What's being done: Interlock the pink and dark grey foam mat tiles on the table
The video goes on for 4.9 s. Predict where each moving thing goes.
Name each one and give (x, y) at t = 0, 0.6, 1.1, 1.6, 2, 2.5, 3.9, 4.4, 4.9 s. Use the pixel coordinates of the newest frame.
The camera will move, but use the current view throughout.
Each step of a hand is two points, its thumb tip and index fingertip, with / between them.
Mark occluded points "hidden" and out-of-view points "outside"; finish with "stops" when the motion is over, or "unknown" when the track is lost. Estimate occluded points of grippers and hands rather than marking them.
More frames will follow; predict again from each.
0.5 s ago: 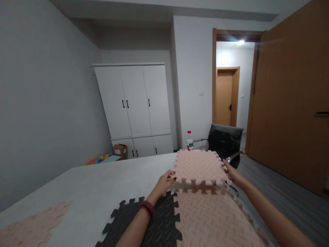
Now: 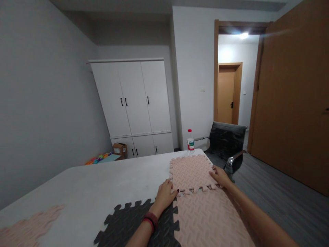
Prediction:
pink foam mat tile: (28, 229) (28, 229) (28, 229) (28, 229) (28, 229) (28, 229) (28, 229) (73, 192) (103, 167)
left hand: (176, 191)/(174, 190) (179, 190)/(177, 184) (178, 190)/(177, 184) (179, 190)/(176, 180) (181, 193)/(180, 182) (184, 195)/(191, 188) unknown
right hand: (211, 172)/(212, 166) (212, 172)/(212, 169) (211, 173)/(212, 171) (184, 184)/(185, 176) (183, 190)/(184, 179) (209, 184)/(208, 176) unknown

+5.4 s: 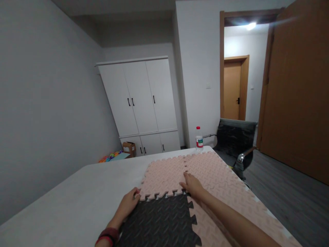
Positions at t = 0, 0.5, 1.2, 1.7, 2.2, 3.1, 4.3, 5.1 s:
left hand: (139, 194)/(139, 195) (141, 192)/(137, 195) (142, 193)/(141, 192) (146, 195)/(140, 191) (153, 190)/(150, 180) (148, 182)/(144, 178) (186, 171)/(185, 165) (186, 171)/(185, 165)
right hand: (182, 182)/(184, 174) (178, 185)/(181, 179) (179, 186)/(182, 181) (172, 186)/(174, 177) (160, 190)/(166, 176) (227, 172)/(227, 167) (225, 172)/(226, 165) (224, 172)/(225, 165)

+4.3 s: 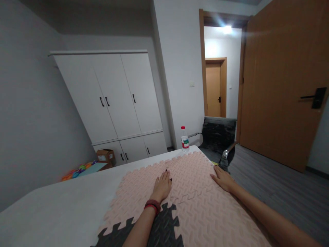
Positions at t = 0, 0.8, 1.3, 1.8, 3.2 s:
left hand: (170, 180)/(169, 172) (171, 180)/(170, 173) (169, 178)/(171, 173) (170, 171)/(168, 166) (171, 203)/(176, 190)

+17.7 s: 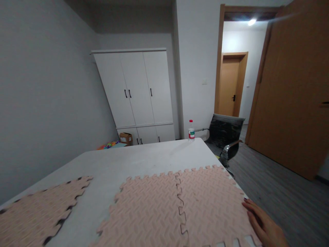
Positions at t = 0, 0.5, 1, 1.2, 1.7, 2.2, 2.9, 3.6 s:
right hand: (249, 216)/(244, 205) (249, 216)/(244, 205) (249, 217)/(244, 206) (249, 217)/(244, 205) (249, 216)/(244, 205) (250, 215)/(245, 204) (247, 208)/(241, 195) (237, 210)/(236, 201)

